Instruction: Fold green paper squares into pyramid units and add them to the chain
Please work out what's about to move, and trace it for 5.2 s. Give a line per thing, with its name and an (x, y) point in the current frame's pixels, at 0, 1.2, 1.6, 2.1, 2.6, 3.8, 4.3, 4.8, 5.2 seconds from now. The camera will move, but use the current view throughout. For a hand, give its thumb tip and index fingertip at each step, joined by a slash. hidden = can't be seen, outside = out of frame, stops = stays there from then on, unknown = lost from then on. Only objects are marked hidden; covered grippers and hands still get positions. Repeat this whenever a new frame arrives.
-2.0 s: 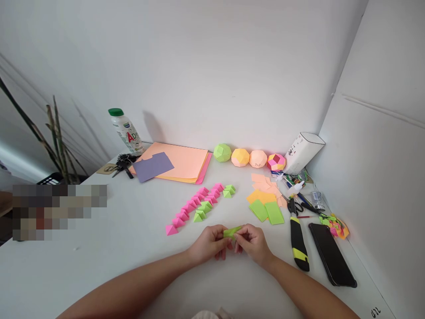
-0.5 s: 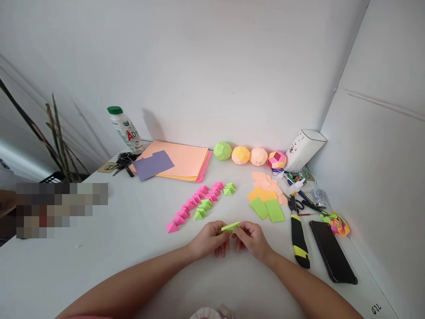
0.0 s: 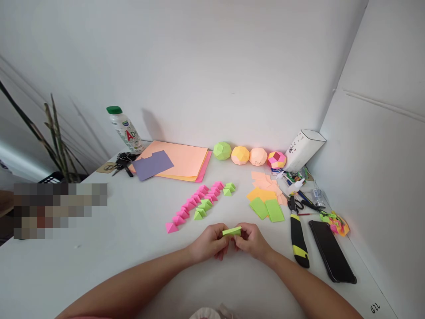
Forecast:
green paper square: (232, 231) (230, 230) (232, 229) (234, 227) (233, 227) (232, 239) stops
left hand: (232, 238)/(229, 242) (231, 235)/(226, 238) (230, 237)/(226, 239) (230, 229)/(222, 228) (228, 226)/(229, 223) (232, 238)/(227, 232) (232, 242)/(237, 229) (232, 241)/(238, 230) (230, 239)/(238, 228)
right hand: (233, 238)/(236, 240) (238, 231)/(239, 231) (236, 231)/(239, 238) (238, 226)/(241, 235) (239, 237)/(239, 229) (233, 237)/(242, 243) (232, 238)/(242, 244) (234, 236)/(236, 244) (234, 236)/(242, 245)

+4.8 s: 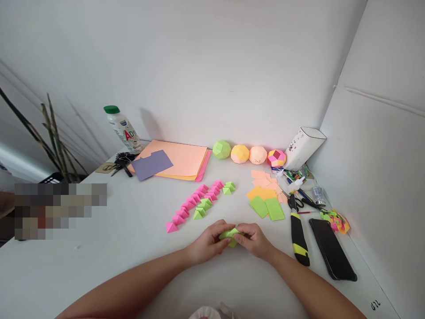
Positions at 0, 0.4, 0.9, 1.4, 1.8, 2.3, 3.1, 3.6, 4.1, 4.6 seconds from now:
left hand: (232, 240)/(239, 229) (230, 238)/(238, 227) (230, 240)/(239, 228) (231, 239)/(236, 226) (230, 237)/(237, 234) (231, 237)/(239, 234) (232, 238)/(237, 243) (233, 241)/(237, 236) (232, 232)/(232, 230) (232, 234)/(232, 229)
right hand: (234, 235)/(236, 243) (234, 235)/(243, 244) (235, 234)/(243, 244) (234, 234)/(235, 241) (234, 235)/(237, 235) (234, 233)/(234, 233) (235, 234)/(235, 235) (234, 233)/(236, 236) (233, 233)/(234, 227) (233, 233)/(232, 231)

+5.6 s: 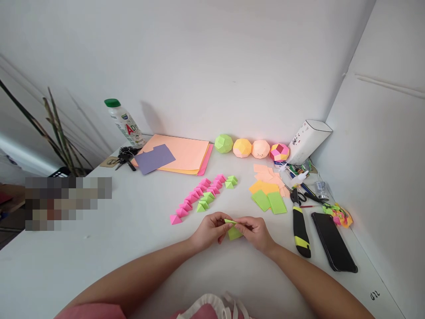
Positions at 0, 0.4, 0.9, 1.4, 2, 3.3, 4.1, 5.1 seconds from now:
left hand: (235, 223)/(232, 224) (234, 221)/(229, 226) (232, 219)/(225, 226) (233, 222)/(226, 227) (227, 214)/(222, 220) (226, 217)/(224, 221) (228, 221)/(224, 223) (231, 220)/(225, 215)
right hand: (236, 225)/(231, 223) (236, 225)/(231, 224) (236, 224)/(232, 225) (236, 225)/(233, 226) (236, 223)/(233, 224) (237, 222)/(236, 226) (241, 222)/(243, 225) (240, 220)/(237, 220)

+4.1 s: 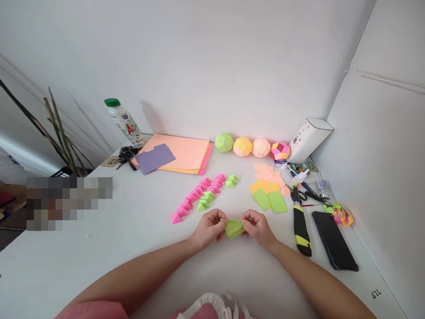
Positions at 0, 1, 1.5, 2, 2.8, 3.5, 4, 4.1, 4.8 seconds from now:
left hand: (229, 220)/(224, 222) (232, 219)/(226, 214) (231, 223)/(232, 219) (230, 226)/(236, 214) (232, 224)/(235, 214) (233, 224)/(233, 213) (233, 223)/(234, 219) (233, 223)/(235, 222) (232, 224)/(234, 226)
right hand: (241, 221)/(244, 224) (240, 219)/(237, 219) (237, 225)/(233, 217) (237, 225)/(240, 227) (240, 223)/(242, 226) (239, 223)/(243, 227) (240, 222)/(243, 227) (240, 221)/(244, 226) (239, 222)/(239, 222)

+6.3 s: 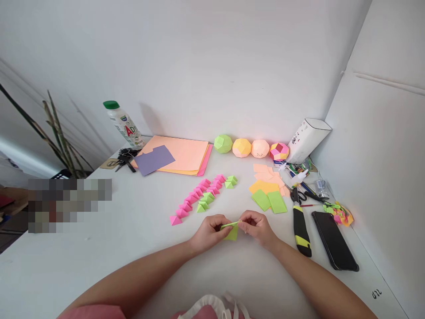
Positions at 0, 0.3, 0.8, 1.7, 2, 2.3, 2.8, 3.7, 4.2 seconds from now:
right hand: (239, 223)/(241, 226) (239, 223)/(241, 226) (244, 217)/(241, 220) (236, 226)/(232, 227) (235, 226)/(232, 227) (235, 227)/(232, 228) (235, 227)/(232, 229) (236, 225)/(236, 227) (235, 227)/(235, 231)

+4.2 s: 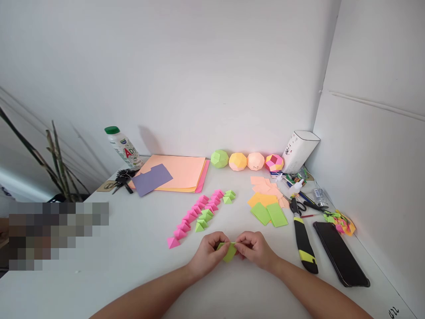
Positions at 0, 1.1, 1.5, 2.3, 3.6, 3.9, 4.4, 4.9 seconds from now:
green paper square: (229, 252) (229, 249) (229, 249) (232, 242) (235, 247) (233, 244) stops
left hand: (231, 244)/(228, 250) (228, 238)/(224, 244) (229, 236)/(228, 243) (225, 231)/(226, 239) (232, 244)/(233, 232) (232, 244)/(233, 231) (234, 249)/(232, 233) (233, 249)/(228, 247)
right hand: (235, 245)/(235, 249) (242, 238)/(245, 241) (237, 239)/(237, 243) (239, 235)/(237, 234) (238, 238)/(244, 248) (238, 240)/(242, 247) (236, 245)/(243, 246) (235, 243)/(241, 246)

